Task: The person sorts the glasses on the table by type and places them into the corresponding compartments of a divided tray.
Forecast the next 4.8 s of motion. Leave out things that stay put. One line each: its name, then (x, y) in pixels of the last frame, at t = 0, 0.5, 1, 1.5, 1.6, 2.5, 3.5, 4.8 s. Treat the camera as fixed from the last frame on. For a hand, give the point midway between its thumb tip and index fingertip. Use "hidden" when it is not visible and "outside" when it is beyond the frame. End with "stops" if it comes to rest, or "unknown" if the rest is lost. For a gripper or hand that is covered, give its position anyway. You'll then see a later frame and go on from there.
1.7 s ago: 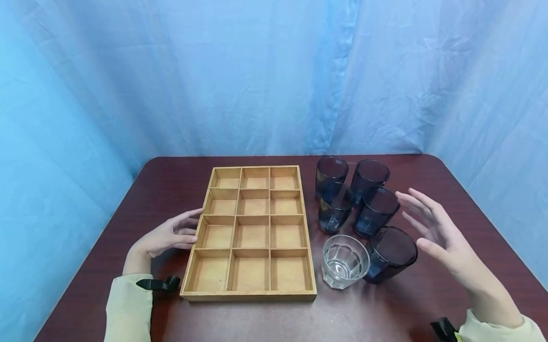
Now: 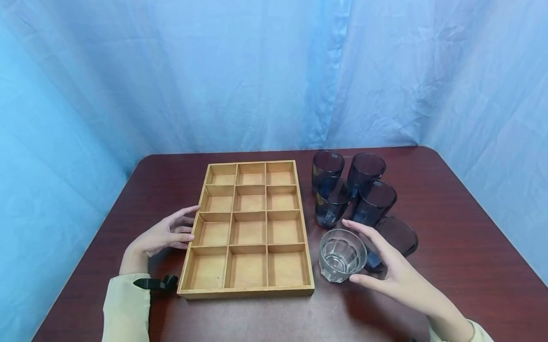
clear faceted glass: (342, 256) (342, 256) (341, 255) (340, 255) (340, 255) (338, 260) (334, 254) (298, 220)
right hand: (351, 247) (344, 251) (341, 246) (345, 246) (345, 247) (343, 256) (340, 250) (305, 215)

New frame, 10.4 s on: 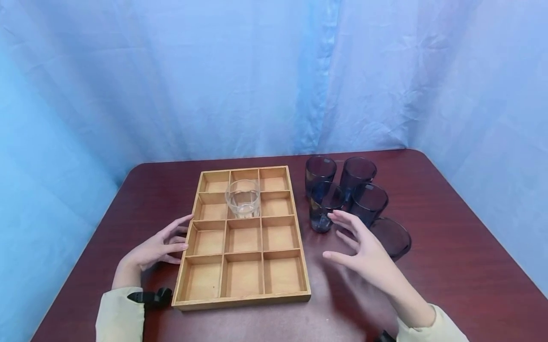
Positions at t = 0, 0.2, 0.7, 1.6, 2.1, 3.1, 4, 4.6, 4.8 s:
dark blue glass tumbler: (390, 239) (390, 239) (390, 239) (390, 239) (384, 244) (384, 244) (364, 233) (331, 222) (322, 219)
right hand: (332, 230) (347, 232) (387, 236) (400, 235) (396, 236) (390, 236) (370, 225) (341, 213) (332, 209)

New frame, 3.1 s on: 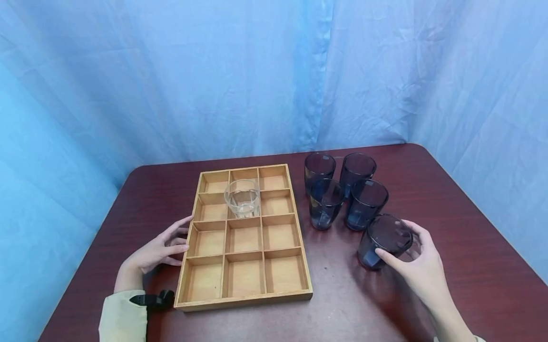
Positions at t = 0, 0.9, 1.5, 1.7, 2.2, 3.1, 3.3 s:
dark blue glass tumbler: (384, 241) (363, 231) (330, 221) (321, 218) (299, 207) (279, 192) (278, 190)
right hand: (391, 232) (371, 221) (341, 211) (332, 207) (310, 198) (287, 184) (286, 182)

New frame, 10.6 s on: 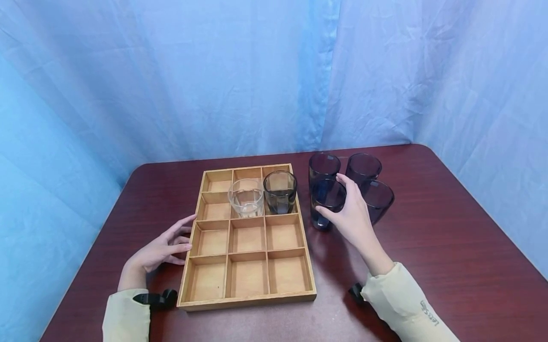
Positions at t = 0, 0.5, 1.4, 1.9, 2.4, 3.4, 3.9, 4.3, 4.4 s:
dark blue glass tumbler: (326, 203) (323, 206) (321, 207) (320, 209) (319, 209) (320, 200) (304, 205) (286, 208) (282, 208)
right hand: (332, 190) (330, 193) (330, 197) (329, 199) (328, 199) (328, 193) (315, 195) (297, 198) (292, 199)

